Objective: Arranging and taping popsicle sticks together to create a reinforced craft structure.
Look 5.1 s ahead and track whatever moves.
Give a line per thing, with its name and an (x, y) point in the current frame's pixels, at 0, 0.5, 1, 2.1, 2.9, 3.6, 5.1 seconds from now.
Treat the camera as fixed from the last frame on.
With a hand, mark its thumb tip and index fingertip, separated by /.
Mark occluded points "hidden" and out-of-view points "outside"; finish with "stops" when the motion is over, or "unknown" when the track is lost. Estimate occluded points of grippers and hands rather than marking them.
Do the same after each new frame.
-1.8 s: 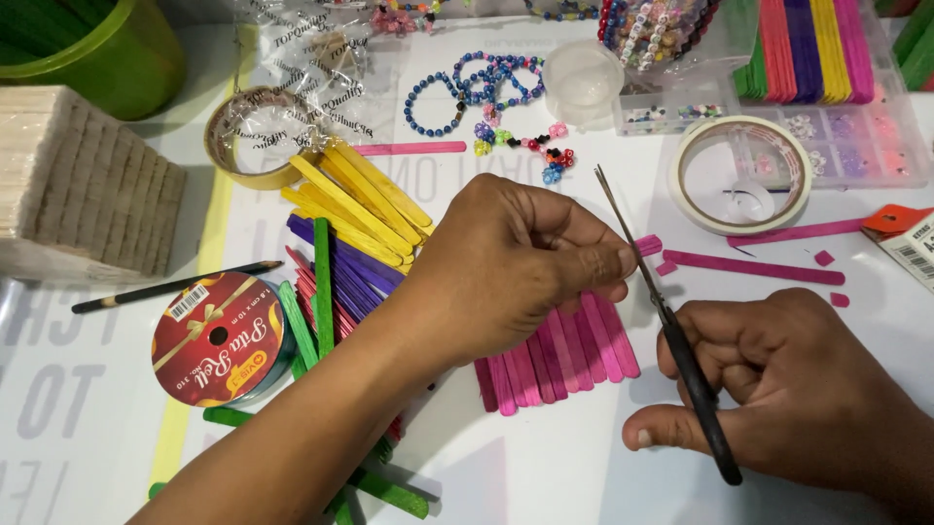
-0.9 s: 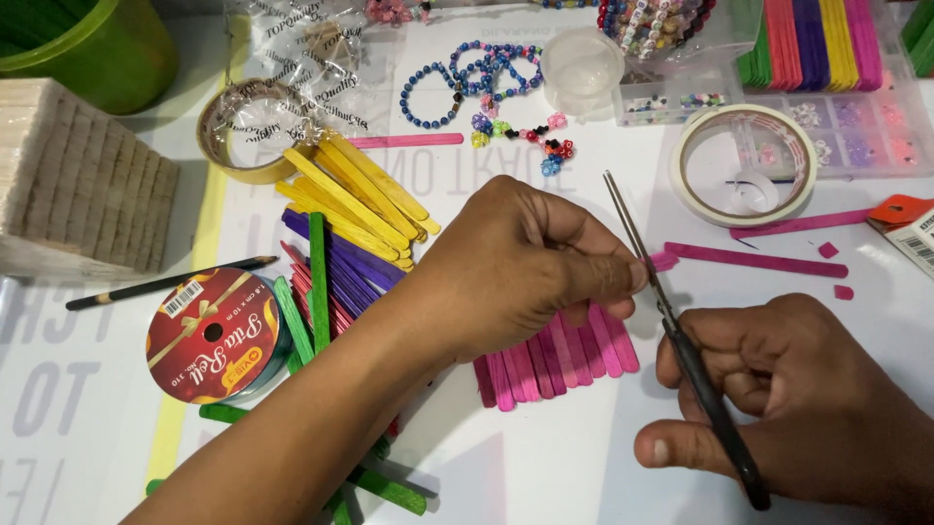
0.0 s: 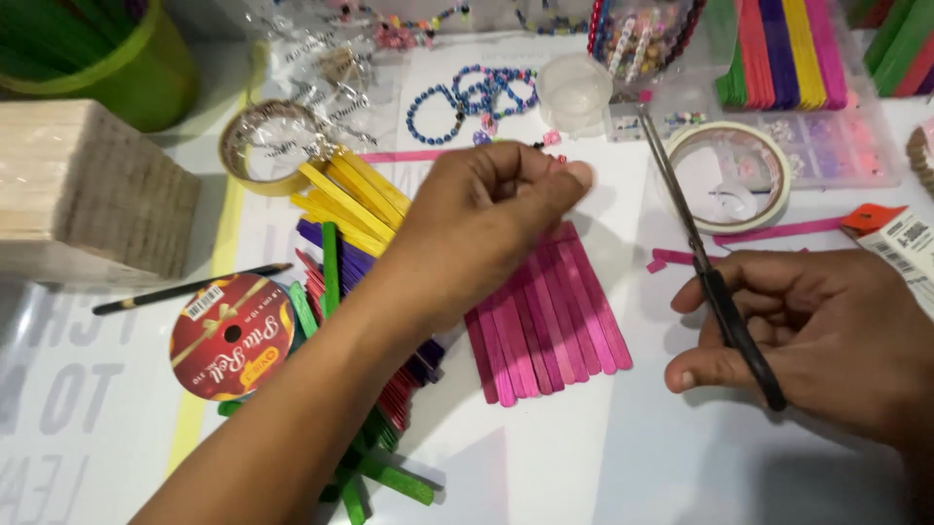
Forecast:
black-handled scissors: (703, 265) (590, 193) (578, 141) (459, 137) stops
trimmed pink popsicle stick: (576, 237) (545, 220) (299, 88) (310, 90) (341, 102) (391, 122) (514, 189)
left hand: (583, 176)/(568, 208) (612, 233)/(622, 218) outside/(414, 41) (352, 4)/(422, 52) (404, 29)/(441, 110) (465, 68)/(491, 124) (344, 92)/outside
right hand: (665, 381)/(677, 319) (613, 318)/(591, 258) (656, 175)/(628, 127) (655, 107)/(647, 92) (653, 148)/(659, 141) (828, 252)/(798, 232) (566, 242)/(543, 192)

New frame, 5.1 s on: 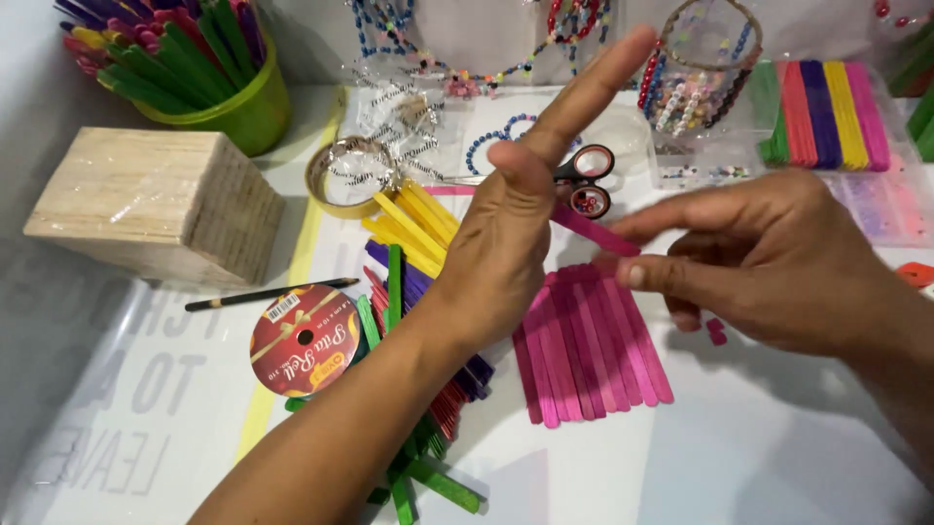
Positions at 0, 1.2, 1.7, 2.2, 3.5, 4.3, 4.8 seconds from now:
trimmed pink popsicle stick: (590, 229) (609, 345) (589, 387) (588, 388) (607, 386) (600, 394) (598, 398)
left hand: (502, 155)/(640, 40) (564, 311)/(575, 306) (567, 352)/(551, 365) (567, 364)/(561, 363) (567, 401)/(545, 381) (559, 382)/(566, 375) (557, 385)/(548, 377)
right hand: (625, 279)/(605, 232) (668, 348)/(645, 347) (672, 385)/(642, 367) (660, 372)/(639, 371) (644, 360)/(638, 345) (645, 382)/(650, 390) (645, 381)/(654, 394)

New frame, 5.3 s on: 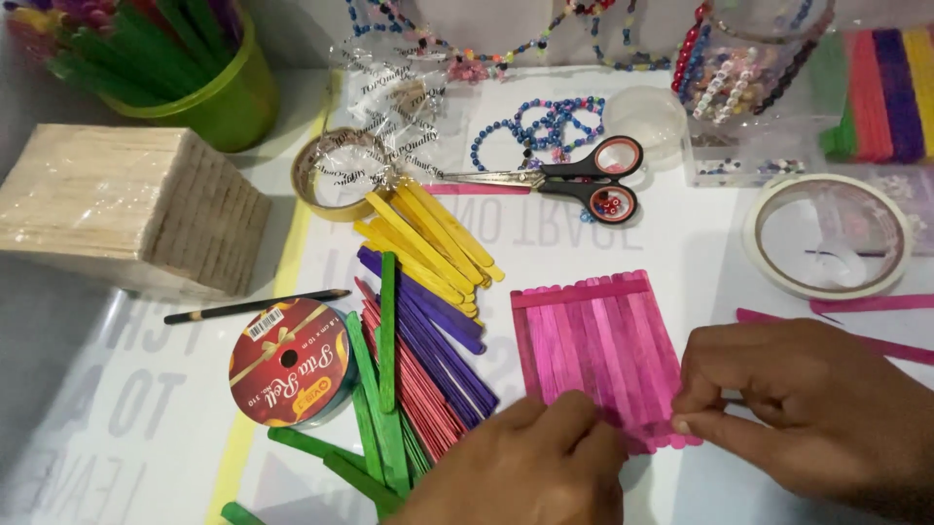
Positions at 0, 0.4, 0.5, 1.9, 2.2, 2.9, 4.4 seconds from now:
trimmed pink popsicle stick: (642, 432) (634, 428) (628, 431) (600, 413) (600, 413) (607, 416) (648, 420)
left hand: (601, 470)/(594, 462) (587, 474)/(602, 460) (666, 445)/(675, 436) unknown
right hand: (686, 417)/(703, 427) (678, 417)/(705, 426) (678, 418)/(699, 429) (705, 413)/(651, 402) (695, 422)/(654, 413) (701, 420)/(661, 409) (745, 345)/(711, 320)

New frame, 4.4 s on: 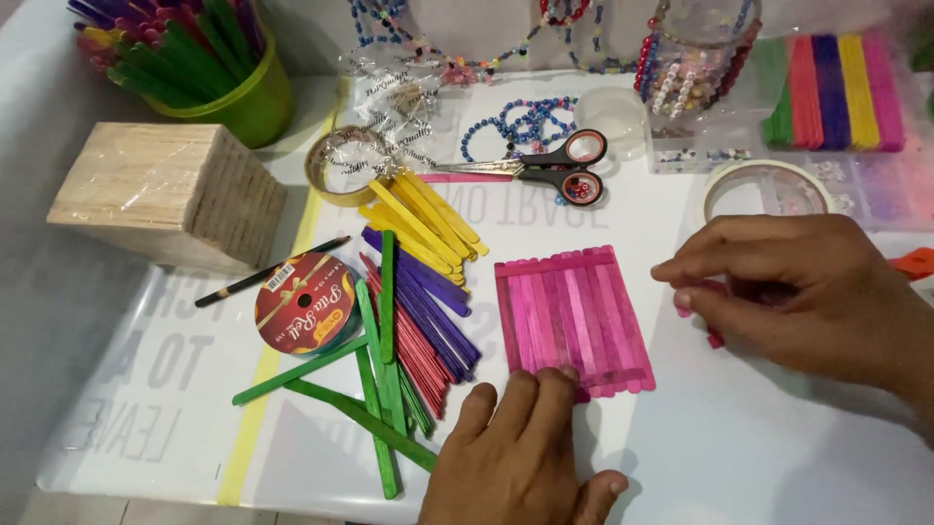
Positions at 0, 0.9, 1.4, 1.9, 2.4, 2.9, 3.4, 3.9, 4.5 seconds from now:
trimmed pink popsicle stick: (598, 379) (593, 373) (570, 234) (569, 170) (551, 214) (601, 242) (627, 227) (603, 187) (613, 149)
white tape roll: (768, 197) (768, 197) (768, 197) (756, 204) (662, 247) (643, 227) (632, 243) (635, 262) (630, 249)
left hand: (632, 470)/(562, 388) (545, 395)/(539, 414) (512, 247)/(523, 254) (529, 193)/(546, 191) (540, 244)/(553, 246) (570, 245)/(576, 248) (591, 252)/(595, 256) (577, 234)/(584, 243) (583, 215)/(588, 209)
right hand: (678, 312)/(650, 291) (634, 364)/(642, 366) (762, 219)/(751, 187) (716, 246)/(743, 235) (745, 273)/(721, 279) (661, 274)/(646, 210) (666, 255)/(673, 218) (686, 264)/(669, 257) (697, 215)/(687, 209)

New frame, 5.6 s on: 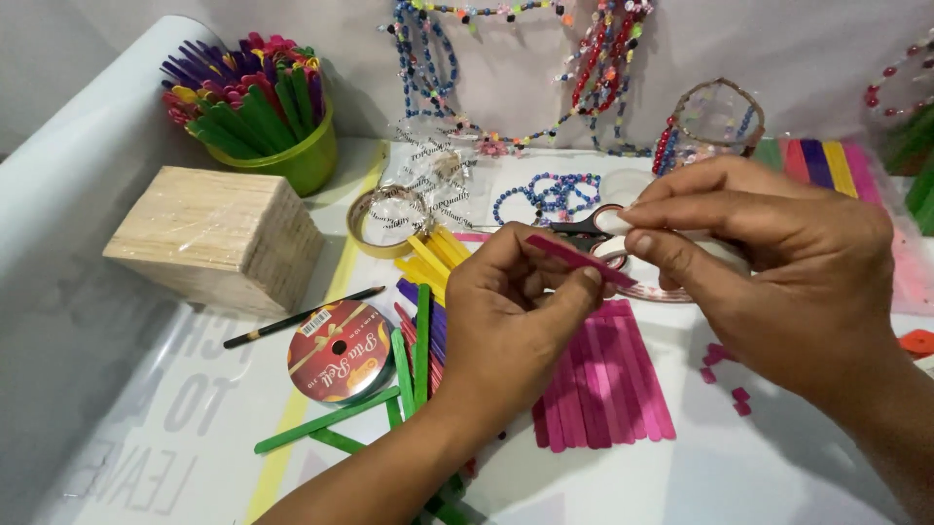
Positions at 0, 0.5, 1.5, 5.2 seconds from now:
trimmed pink popsicle stick: (579, 261) (570, 256) (572, 242) (592, 239)
white tape roll: (671, 265) (659, 265) (713, 270) (701, 305)
left hand: (594, 273)/(579, 266) (602, 274)/(604, 266) (558, 243)/(554, 242) (521, 229)/(541, 224)
right hand: (628, 234)/(628, 213) (604, 270)/(618, 226) (658, 229)/(649, 215) (647, 263)/(654, 280)

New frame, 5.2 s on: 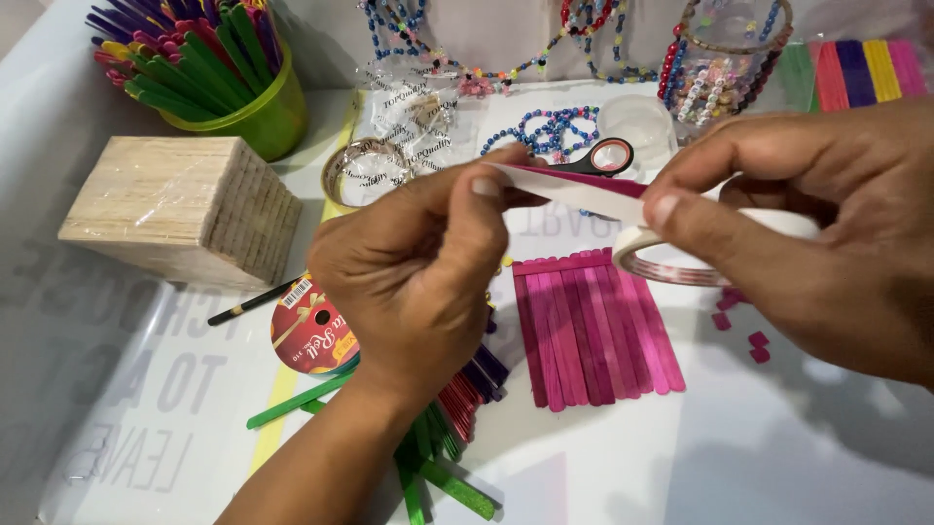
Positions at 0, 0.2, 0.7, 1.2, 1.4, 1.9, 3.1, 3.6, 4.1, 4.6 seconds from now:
trimmed pink popsicle stick: (569, 178) (554, 176) (558, 183) (551, 175) (556, 171) (546, 164) (564, 182) (558, 183) stops
white tape roll: (708, 248) (696, 288) (729, 260) (720, 257) (727, 283) (742, 292) (735, 273) (728, 283) (722, 281) (733, 271)
left hand: (479, 172)/(508, 166) (457, 168)/(490, 161) (464, 160)/(500, 163) (459, 154)/(495, 165) (466, 154)/(492, 154) (442, 142)/(472, 140) (456, 158)/(489, 155) (456, 159)/(490, 151) (455, 159)/(489, 148) (459, 152)/(505, 158)
right hand: (644, 203)/(653, 223) (648, 205)/(663, 226) (658, 205)/(667, 209) (649, 206)/(668, 216) (659, 227)/(678, 240) (664, 248)/(685, 259) (667, 211)/(680, 215) (658, 218)/(685, 217) (657, 217)/(687, 219) (668, 207)/(686, 203)

